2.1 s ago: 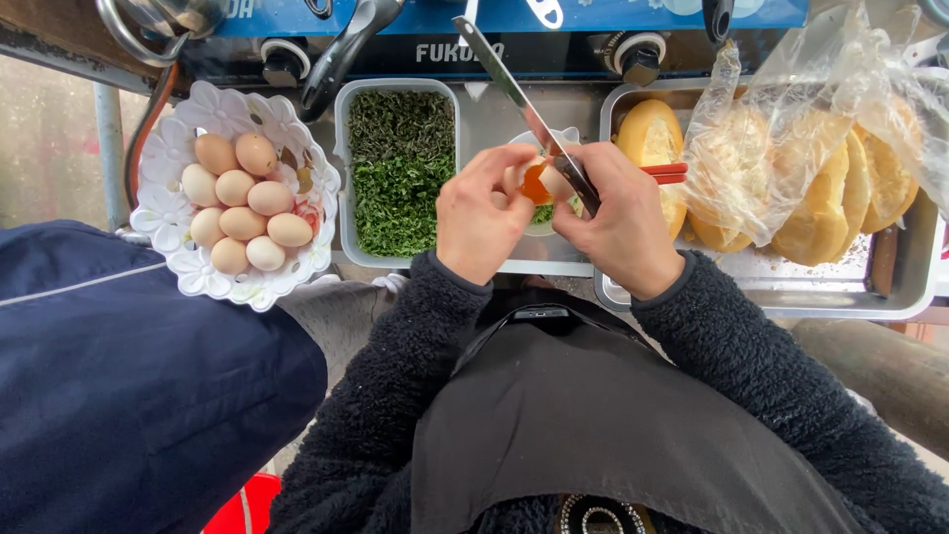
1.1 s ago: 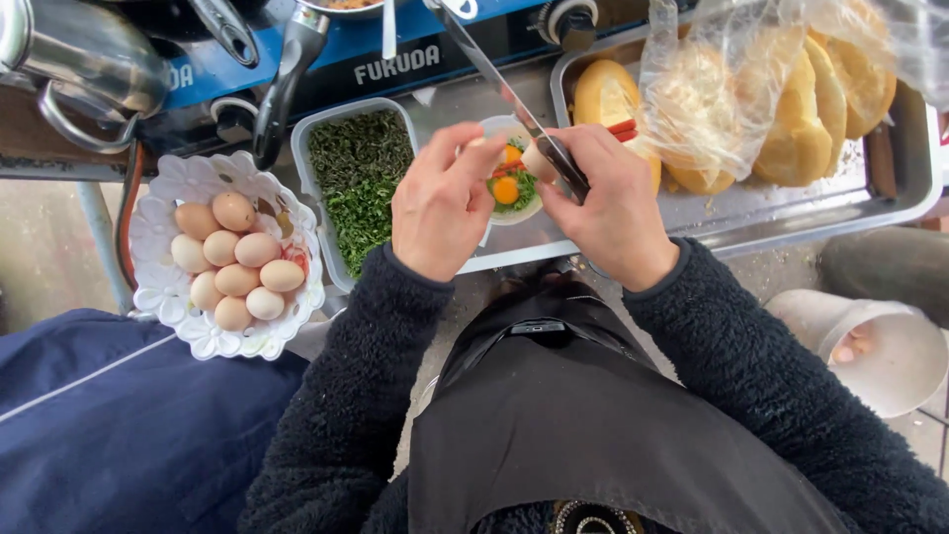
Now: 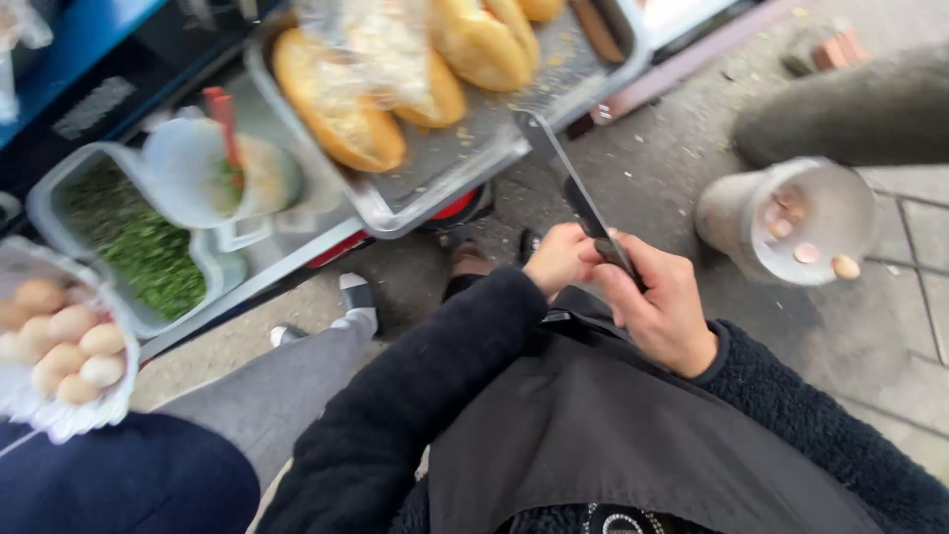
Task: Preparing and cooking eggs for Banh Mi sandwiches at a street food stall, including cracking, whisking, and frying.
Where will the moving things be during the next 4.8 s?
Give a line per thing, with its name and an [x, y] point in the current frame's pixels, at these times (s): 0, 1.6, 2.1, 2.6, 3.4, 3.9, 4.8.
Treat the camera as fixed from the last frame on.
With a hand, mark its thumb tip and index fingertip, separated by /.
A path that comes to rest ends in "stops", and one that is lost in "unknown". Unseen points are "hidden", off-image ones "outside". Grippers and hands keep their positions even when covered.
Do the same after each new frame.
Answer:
knife with dark wooden handle: [575, 196] [32, 316] stops
seasoning container with gray-blue flip lid: hidden outside outside [385, 120] [375, 110] [358, 143] [353, 242]
small white plastic spoon: hidden hidden hidden [365, 126] [362, 87] [358, 111] [142, 157]
left hand: [617, 232]/[621, 253] [411, 40]/[392, 8] [253, 49]/outside [278, 110]/[352, 54] [269, 114]/[335, 85] [252, 153]/[322, 113] [279, 264]/[334, 218]
right hand: [601, 261]/[594, 272] outside [418, 53]/outside outside [378, 66]/[373, 71] [368, 88]/[367, 92] [176, 154]/[157, 156]

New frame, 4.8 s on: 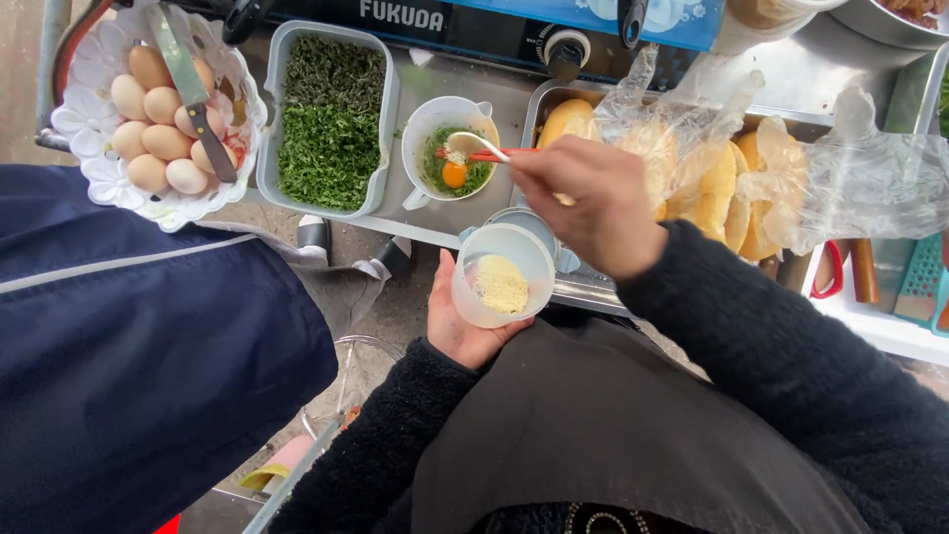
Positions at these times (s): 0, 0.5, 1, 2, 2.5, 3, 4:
white plastic measuring cup: [449, 148] [449, 148] [449, 148] [449, 148] [449, 148] [449, 148] [617, 144]
pair of red chopsticks: [497, 154] [497, 154] [497, 154] [497, 154] [497, 154] [495, 150] [681, 202]
seasoning container with gray-blue flip lid: [503, 276] [513, 285] [774, 203] outside [874, 57] stops
small white plastic spoon: [497, 153] [546, 292] hidden hidden hidden hidden hidden
left hand: [443, 246]/[505, 247] [458, 241]/[522, 240] [710, 133]/[794, 161] [892, 36]/[876, 64] [484, 226]/[490, 221] [429, 197]/[443, 204] [568, 196]/[578, 220]
right hand: [520, 172]/[508, 162] [551, 279]/[546, 245] [858, 247]/[906, 103] [945, 81]/outside [867, 50]/outside [500, 143]/[499, 149] [687, 210]/[688, 197]

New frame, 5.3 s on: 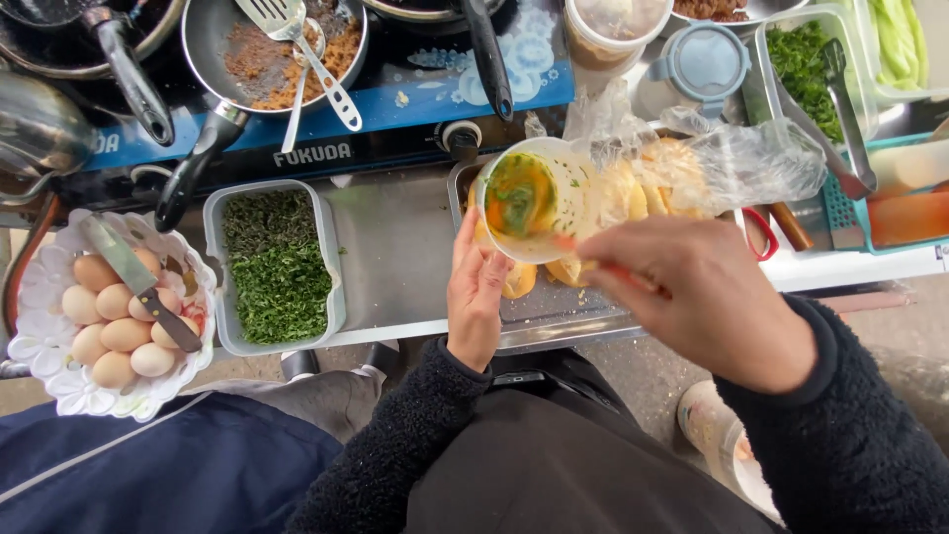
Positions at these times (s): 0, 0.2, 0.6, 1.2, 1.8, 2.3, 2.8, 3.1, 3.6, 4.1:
white plastic measuring cup: [537, 200] [537, 188] [558, 172] [567, 167] [562, 153] [533, 122] outside outside outside outside
pair of red chopsticks: [586, 255] [595, 219] [613, 160] [628, 169] [578, 202] [590, 149] outside outside outside outside
left hand: [501, 256]/[513, 279] [504, 247]/[518, 268] [528, 229]/[540, 252] [530, 223]/[544, 241] [518, 203]/[527, 221] [477, 172]/[487, 199] [282, 24]/[309, 65] outside outside outside
right hand: [581, 263]/[573, 239] [588, 247]/[581, 230] [625, 202]/[607, 205] [619, 193]/[611, 179] [582, 205]/[567, 195] [585, 174]/[572, 152] outside outside outside outside

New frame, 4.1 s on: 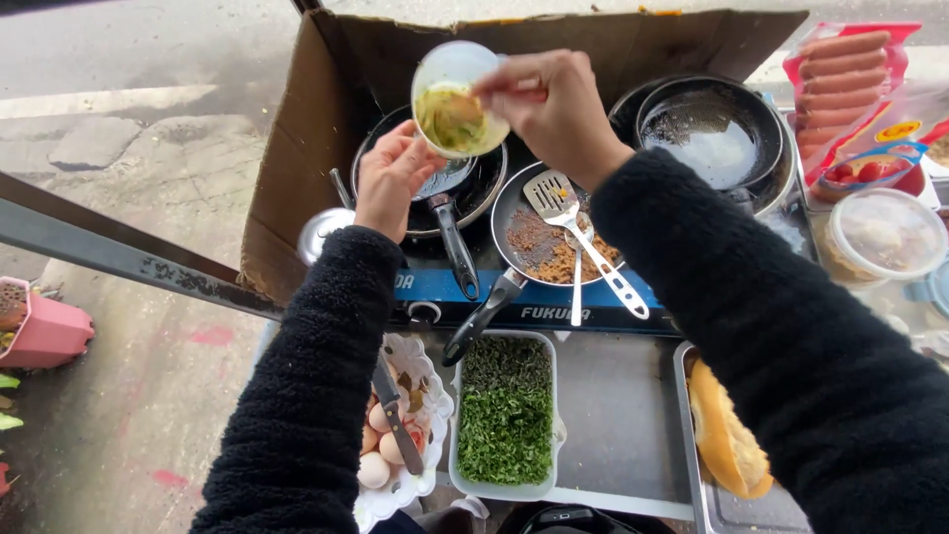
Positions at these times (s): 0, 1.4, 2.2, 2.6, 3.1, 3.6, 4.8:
white plastic measuring cup: [461, 99] [420, 93] [398, 113] [377, 82] [382, 85] [380, 83] [375, 57]
pair of red chopsticks: [497, 92] [457, 95] [484, 132] [493, 128] [485, 135] [482, 137] [474, 114]
left hand: [419, 136]/[432, 133] [390, 122]/[392, 138] [407, 133]/[390, 137] [378, 129]/[373, 134] [378, 134]/[376, 140] [379, 127]/[373, 129] [371, 98]/[353, 107]
right hand: [488, 97]/[476, 100] [447, 107]/[442, 107] [497, 112]/[489, 115] [498, 109]/[492, 113] [490, 125]/[483, 121] [488, 136]/[482, 127] [497, 101]/[484, 97]

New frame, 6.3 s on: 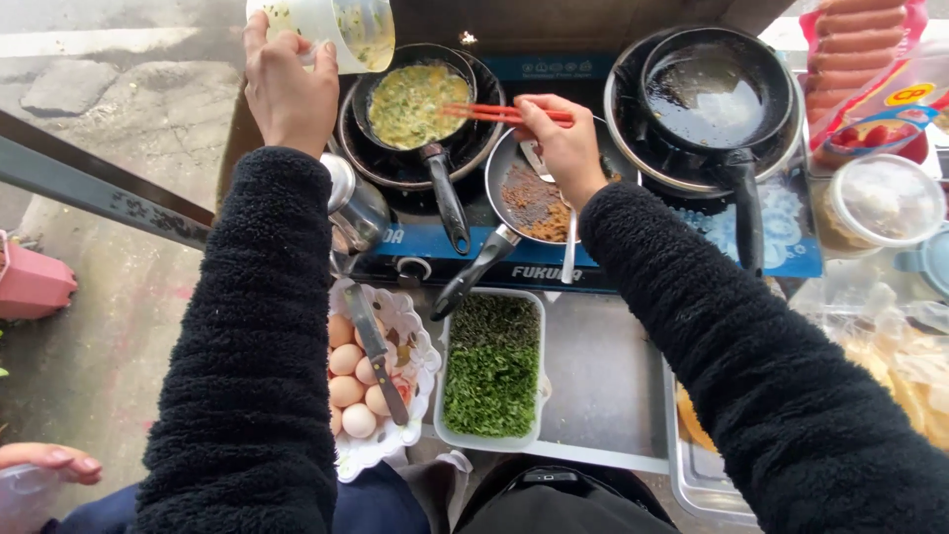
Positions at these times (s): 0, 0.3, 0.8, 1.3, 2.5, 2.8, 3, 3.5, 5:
knife with dark wooden handle: [375, 353] [375, 353] [375, 353] [375, 353] [375, 353] [375, 353] [375, 353] [375, 353] [541, 340]
white plastic measuring cup: [326, 30] [444, 87] [651, 399] [643, 402] stops
pair of red chopsticks: [507, 114] [581, 91] [709, 399] [672, 387] [713, 393] [710, 399] [704, 397] [696, 387] [702, 416]
pinch of chopped green herbs: hidden hidden hidden hidden [698, 441] [691, 441] [670, 435] stops
left hand: [327, 47]/[318, 64] [425, 108]/[414, 121] [592, 415]/[596, 407] [483, 414]/[465, 396] [604, 385]/[613, 369] [584, 373]/[605, 367] [507, 402]/[508, 398] [499, 402]/[505, 392] [592, 447]/[584, 412]
right hand: [521, 106]/[511, 104] [639, 83]/[620, 81] [717, 385]/[705, 388] [684, 380]/[668, 374] [712, 388]/[696, 387] [714, 396]/[699, 396] [705, 395]/[690, 393] [693, 388]/[678, 382] [716, 467]/[673, 402]

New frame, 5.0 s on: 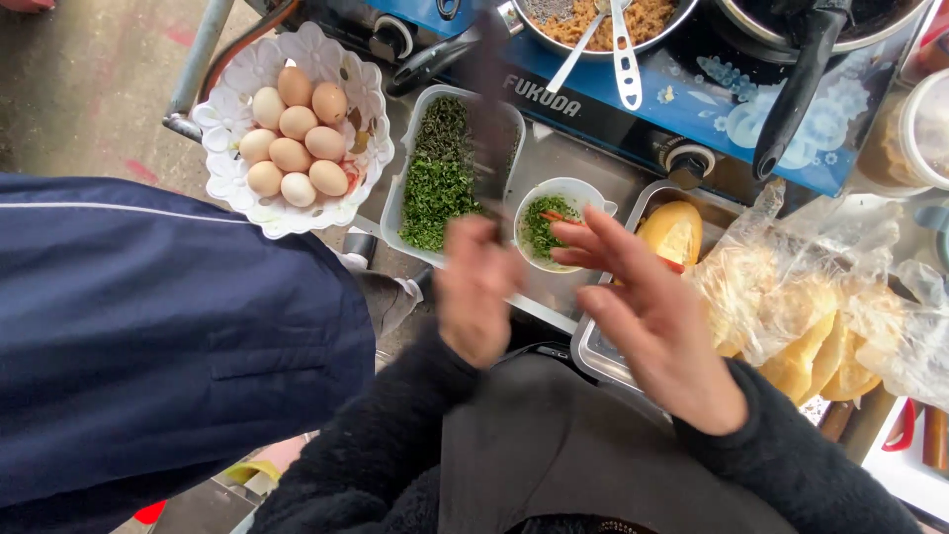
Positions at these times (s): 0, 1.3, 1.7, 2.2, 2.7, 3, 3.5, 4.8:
knife with dark wooden handle: [488, 133] [607, 165] [575, 146] [557, 161] [560, 163] [570, 159] [638, 146] [570, 193]
brown egg: [329, 102] [560, 208] [579, 213] [568, 211] [563, 209] [575, 210] [663, 224] [515, 245]
pale pinkish egg: [325, 142] [325, 142] [325, 142] [325, 142] [325, 142] [325, 142] [319, 142] [561, 206]
left hand: [495, 257]/[503, 224] [547, 224]/[554, 183] [579, 231]/[579, 180] [550, 231]/[570, 186] [535, 231]/[558, 195] [551, 232]/[567, 190] [355, 140]/[355, 133] [538, 210]/[553, 181]
right hand: [596, 290]/[588, 221] [594, 242]/[612, 239] [574, 243]/[601, 194] [596, 234]/[595, 207] [604, 240]/[594, 202] [604, 240]/[607, 199] [632, 221]/[661, 212] [607, 241]/[613, 238]

